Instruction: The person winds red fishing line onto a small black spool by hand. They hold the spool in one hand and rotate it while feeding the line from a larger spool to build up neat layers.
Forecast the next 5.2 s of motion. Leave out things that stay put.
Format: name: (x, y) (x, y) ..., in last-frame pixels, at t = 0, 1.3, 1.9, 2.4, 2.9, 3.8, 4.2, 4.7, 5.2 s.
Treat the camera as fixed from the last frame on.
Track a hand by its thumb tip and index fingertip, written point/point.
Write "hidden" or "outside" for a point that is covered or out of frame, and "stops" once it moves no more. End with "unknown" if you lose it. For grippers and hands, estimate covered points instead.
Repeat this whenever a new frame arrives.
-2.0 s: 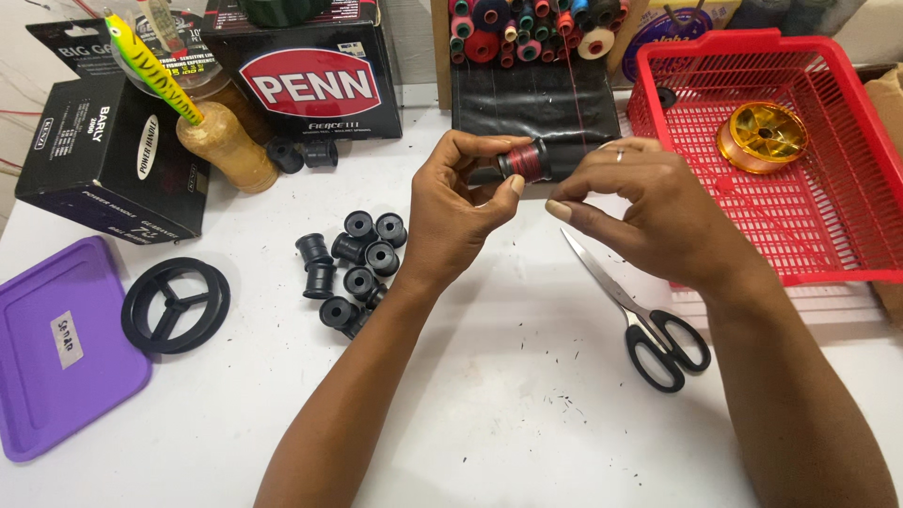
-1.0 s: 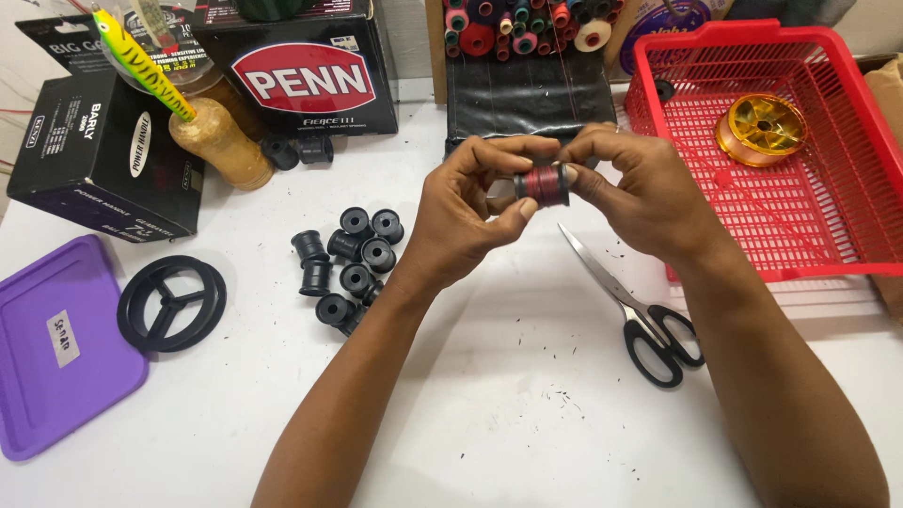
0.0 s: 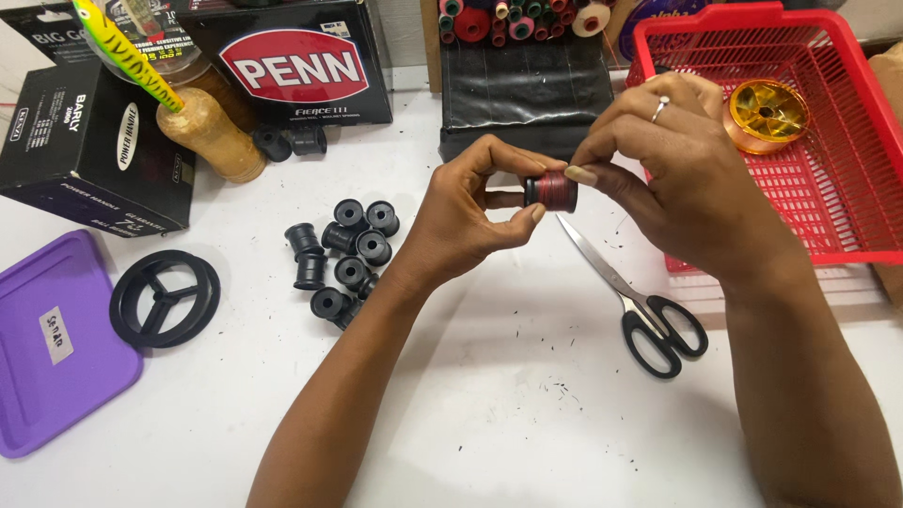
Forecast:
small black spool with red line: (552, 190) (535, 166) (552, 196) (518, 146) (533, 158) (526, 154) (523, 141) (556, 175) (567, 195)
left hand: (545, 210)/(535, 179) (529, 189)/(524, 154) (544, 216)/(536, 180) (512, 169)/(499, 137) (528, 177)/(521, 145) (520, 174)/(513, 135) (518, 157)/(507, 127) (551, 199)/(546, 155) (557, 214)/(556, 171)
right hand: (569, 172)/(583, 178) (566, 193)/(578, 191) (566, 161)/(575, 164) (538, 187)/(545, 188) (561, 192)/(575, 194) (544, 176)/(538, 162) (538, 189)/(548, 188) (574, 158)/(594, 163) (573, 159)/(592, 162)

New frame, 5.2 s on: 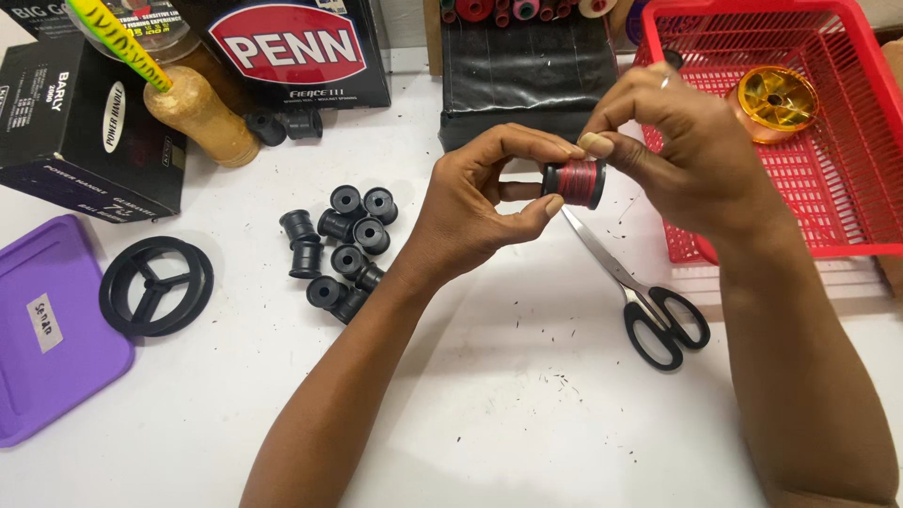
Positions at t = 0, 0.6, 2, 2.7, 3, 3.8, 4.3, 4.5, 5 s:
small black spool with red line: (574, 182) (533, 128) (566, 182) (568, 176) (570, 169) (556, 162) (562, 171) (553, 161) (521, 132)
left hand: (563, 202)/(563, 157) (529, 152)/(512, 114) (555, 199)/(552, 167) (556, 204)/(557, 181) (553, 187)/(553, 188) (551, 172)/(559, 134) (555, 179)/(571, 141) (546, 171)/(552, 132) (521, 138)/(511, 109)
right hand: (580, 144)/(599, 148) (544, 178)/(540, 169) (570, 145)/(583, 146) (579, 139)/(584, 140) (581, 130)/(585, 145) (576, 129)/(591, 135) (568, 141)/(577, 144) (561, 133)/(564, 147) (535, 182)/(529, 176)

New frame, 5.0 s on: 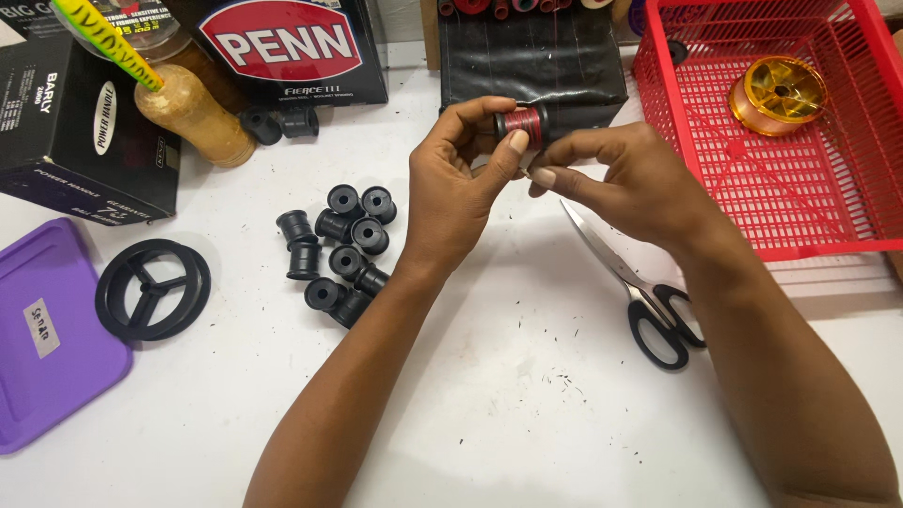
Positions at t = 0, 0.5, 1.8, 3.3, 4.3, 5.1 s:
small black spool with red line: (521, 128) (544, 145) (569, 175) (514, 140) (520, 129) (559, 156)
left hand: (521, 135)/(510, 104) (548, 158)/(541, 126) (565, 192)/(569, 154) (519, 147)/(512, 125) (509, 131)/(507, 106) (553, 166)/(556, 124)
right hand: (536, 179)/(529, 173) (566, 165)/(577, 159) (592, 128)/(609, 134) (541, 170)/(549, 197) (542, 154)/(554, 169) (566, 143)/(590, 146)

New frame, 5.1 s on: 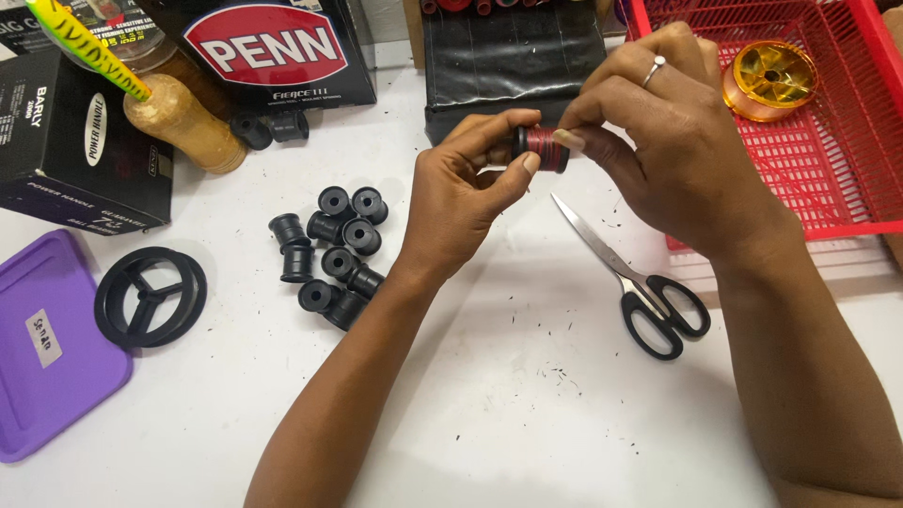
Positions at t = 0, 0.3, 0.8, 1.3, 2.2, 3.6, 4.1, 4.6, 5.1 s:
small black spool with red line: (542, 148) (554, 155) (556, 161) (558, 165) (531, 127) (557, 159) (533, 138) (505, 112) (539, 136)
left hand: (536, 159)/(538, 116) (542, 167)/(550, 122) (545, 168)/(556, 131) (547, 171)/(559, 133) (521, 146)/(518, 105) (549, 176)/(550, 133) (522, 158)/(523, 116) (499, 130)/(488, 91) (535, 159)/(529, 113)
right hand: (547, 136)/(571, 138) (566, 119)/(578, 126) (574, 102)/(590, 107) (567, 108)/(584, 119) (525, 139)/(522, 137) (571, 92)/(588, 99) (547, 123)/(549, 124) (524, 158)/(534, 163) (561, 132)/(579, 137)

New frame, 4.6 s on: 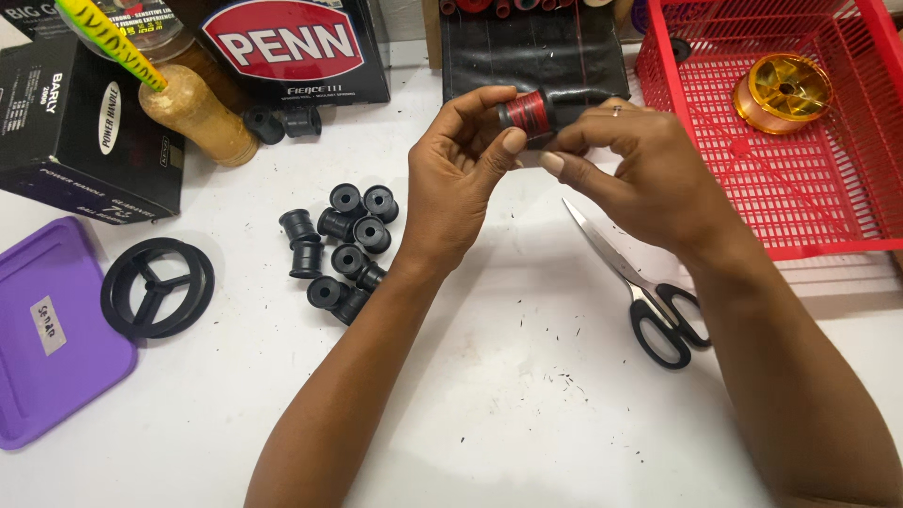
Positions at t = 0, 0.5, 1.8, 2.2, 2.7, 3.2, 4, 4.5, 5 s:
small black spool with red line: (526, 116) (559, 141) (535, 119) (549, 130) (580, 165) (569, 156) (546, 128) (583, 165) (567, 149)
left hand: (520, 134)/(509, 94) (555, 163)/(550, 117) (527, 142)/(517, 98) (544, 151)/(536, 108) (572, 182)/(572, 140) (555, 173)/(561, 132) (538, 146)/(530, 109) (574, 181)/(577, 138) (554, 165)/(557, 125)
right hand: (542, 162)/(552, 168) (583, 137)/(601, 143) (538, 165)/(541, 179) (569, 170)/(583, 174) (591, 133)/(604, 144) (569, 131)/(571, 130) (568, 169)/(576, 173) (588, 124)/(609, 133) (573, 127)/(572, 129)

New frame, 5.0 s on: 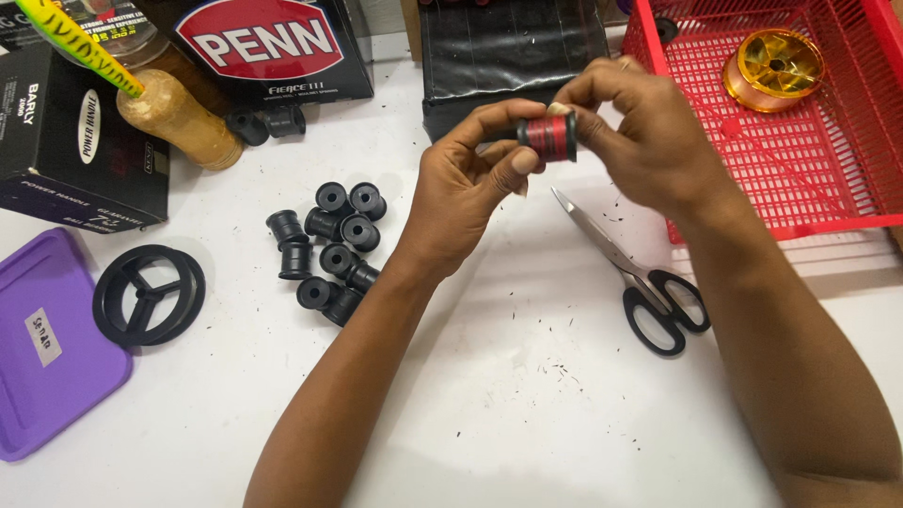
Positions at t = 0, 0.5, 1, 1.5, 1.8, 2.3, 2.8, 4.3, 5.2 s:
small black spool with red line: (547, 137) (512, 105) (551, 141) (568, 158) (551, 138) (515, 111) (531, 120) (513, 116) (559, 149)
left hand: (534, 155)/(537, 113) (503, 123)/(494, 86) (548, 152)/(540, 117) (555, 168)/(563, 128) (537, 154)/(543, 114) (505, 125)/(498, 94) (524, 135)/(517, 101) (503, 125)/(497, 90) (550, 169)/(552, 114)
right hand: (556, 115)/(555, 116) (527, 156)/(534, 160) (559, 126)/(580, 135) (568, 114)/(594, 123) (556, 123)/(556, 125) (528, 158)/(527, 161) (559, 144)/(573, 150) (516, 171)/(514, 180) (556, 128)/(576, 133)

